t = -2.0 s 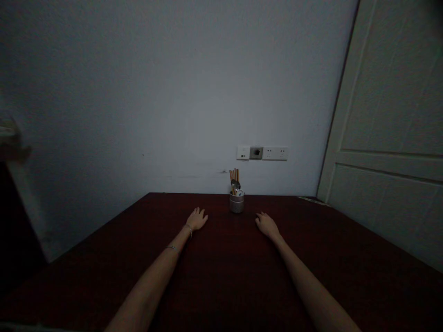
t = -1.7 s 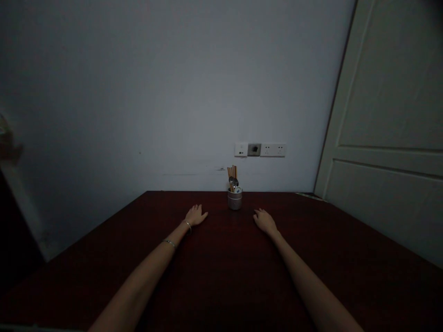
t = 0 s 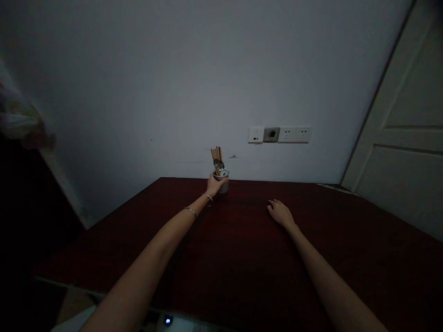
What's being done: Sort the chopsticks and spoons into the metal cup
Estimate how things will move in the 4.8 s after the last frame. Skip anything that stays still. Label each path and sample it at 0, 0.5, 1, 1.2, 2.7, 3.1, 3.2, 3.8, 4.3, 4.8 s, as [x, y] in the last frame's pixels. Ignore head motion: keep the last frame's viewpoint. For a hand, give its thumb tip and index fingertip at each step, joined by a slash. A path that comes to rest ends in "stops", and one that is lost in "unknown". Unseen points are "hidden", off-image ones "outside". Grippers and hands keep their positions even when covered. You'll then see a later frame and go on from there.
metal cup: [221, 182] [170, 189] [162, 197] stops
white ceramic spoon: [225, 173] [172, 177] [164, 186] [164, 188] stops
left hand: [228, 179]/[218, 174] [175, 184]/[167, 180] [167, 193]/[158, 188] [168, 194]/[158, 188] [142, 206]/[141, 193] [142, 191]/[143, 191] [145, 189]/[146, 189] [145, 181]/[148, 181] [149, 182]/[151, 183] [153, 182]/[154, 186]

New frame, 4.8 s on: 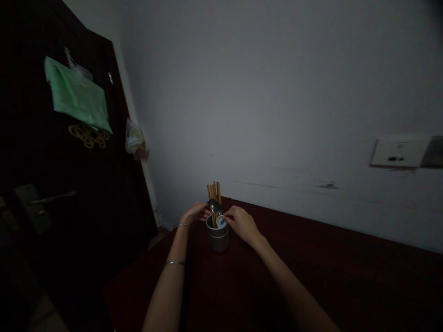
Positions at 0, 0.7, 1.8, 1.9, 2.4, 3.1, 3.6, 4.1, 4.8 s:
white ceramic spoon: [221, 222] [223, 213] [230, 190] [226, 183] [228, 184] [247, 218] [244, 221] stops
left hand: [211, 204]/[211, 210] [209, 204]/[211, 207] [235, 193]/[228, 202] [231, 187]/[228, 195] [231, 184]/[228, 194] [203, 189]/[203, 192] [208, 196]/[208, 200] [211, 201]/[211, 203] [210, 199]/[210, 202]
right hand: [224, 217]/[223, 217] [229, 203]/[226, 203] [243, 183]/[243, 174] [240, 186]/[240, 179] [233, 197]/[232, 203] [250, 219]/[250, 225] [249, 221]/[250, 229] [255, 219]/[256, 229] [244, 213]/[243, 217]

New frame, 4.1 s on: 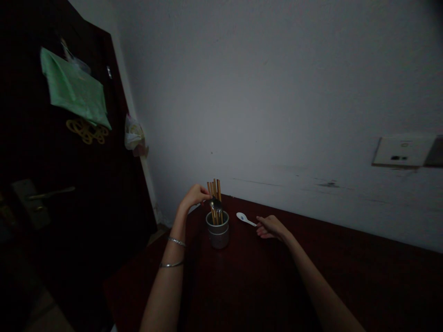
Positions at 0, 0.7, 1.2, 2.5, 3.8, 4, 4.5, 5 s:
slim metal spoon with round bowl: [214, 210] [214, 210] [216, 208] [212, 189] [266, 217] stops
left hand: [212, 198]/[211, 200] [210, 197]/[211, 199] [212, 194]/[214, 196] [203, 169]/[203, 170] [202, 192]/[204, 194] [203, 197]/[206, 198] [206, 203]/[208, 205] [210, 189]/[211, 190]
right hand: [255, 216]/[256, 226] [245, 211]/[243, 214] [242, 206]/[240, 212] [239, 193]/[237, 185] [266, 219]/[265, 221] [267, 220]/[267, 223] stops

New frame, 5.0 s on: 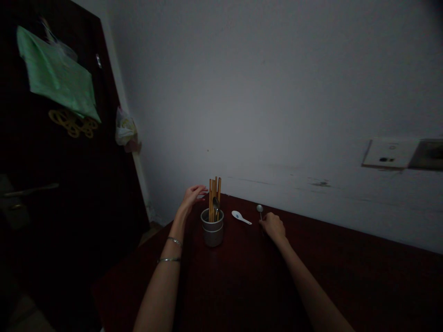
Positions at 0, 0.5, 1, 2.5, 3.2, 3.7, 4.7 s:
large metal spoon: [216, 207] [216, 207] [216, 207] [223, 187] [247, 192] [238, 203] [225, 219]
left hand: [206, 187]/[206, 189] [214, 195]/[216, 197] [209, 189]/[209, 187] [206, 166]/[206, 167] [202, 177]/[203, 179] [217, 199]/[219, 196] [219, 208]/[220, 209]
right hand: [261, 220]/[263, 221] [237, 204]/[235, 202] [218, 215]/[220, 211] [234, 190]/[228, 194] [251, 198]/[249, 198] [244, 205]/[242, 207] [224, 222]/[224, 221]

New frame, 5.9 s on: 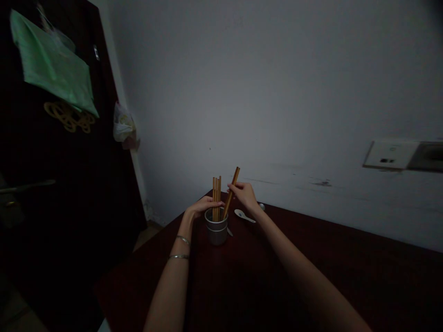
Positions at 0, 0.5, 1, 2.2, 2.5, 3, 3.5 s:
reddish wooden chopstick: [230, 192] [273, 252] [255, 274] [239, 253] [235, 243] stops
wooden chopstick: [233, 192] [277, 247] [266, 283] [247, 262] [261, 264] [253, 258] [241, 263]
right hand: [229, 184]/[228, 189] [253, 218]/[257, 227] [253, 242]/[253, 237] [248, 260]/[244, 259] [263, 267]/[261, 264] [244, 238]/[242, 239] [230, 215]/[231, 208]

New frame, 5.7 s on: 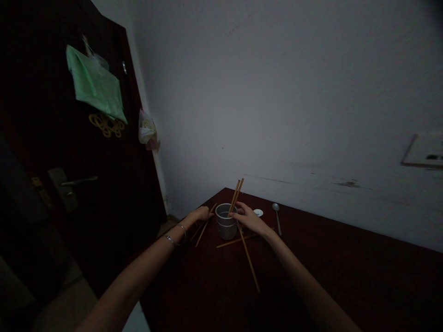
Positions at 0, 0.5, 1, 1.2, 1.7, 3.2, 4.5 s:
wooden chopstick: [248, 257] [248, 257] [248, 257] [248, 257] [248, 257] [254, 270] [263, 207]
wooden chopstick: [201, 224] [196, 226] [198, 231] [192, 239] [191, 246] [191, 251] [192, 256]
left hand: [214, 217]/[208, 218] [200, 216]/[196, 223] [203, 222]/[197, 227] [198, 228]/[191, 233] [197, 237]/[187, 245] [185, 236]/[177, 247] [194, 225]/[184, 233]
right hand: [231, 213]/[233, 204] [230, 213]/[232, 204] [230, 214]/[233, 203] [230, 214]/[232, 204] [236, 208]/[239, 201] [274, 279]/[273, 277] [263, 210]/[264, 209]

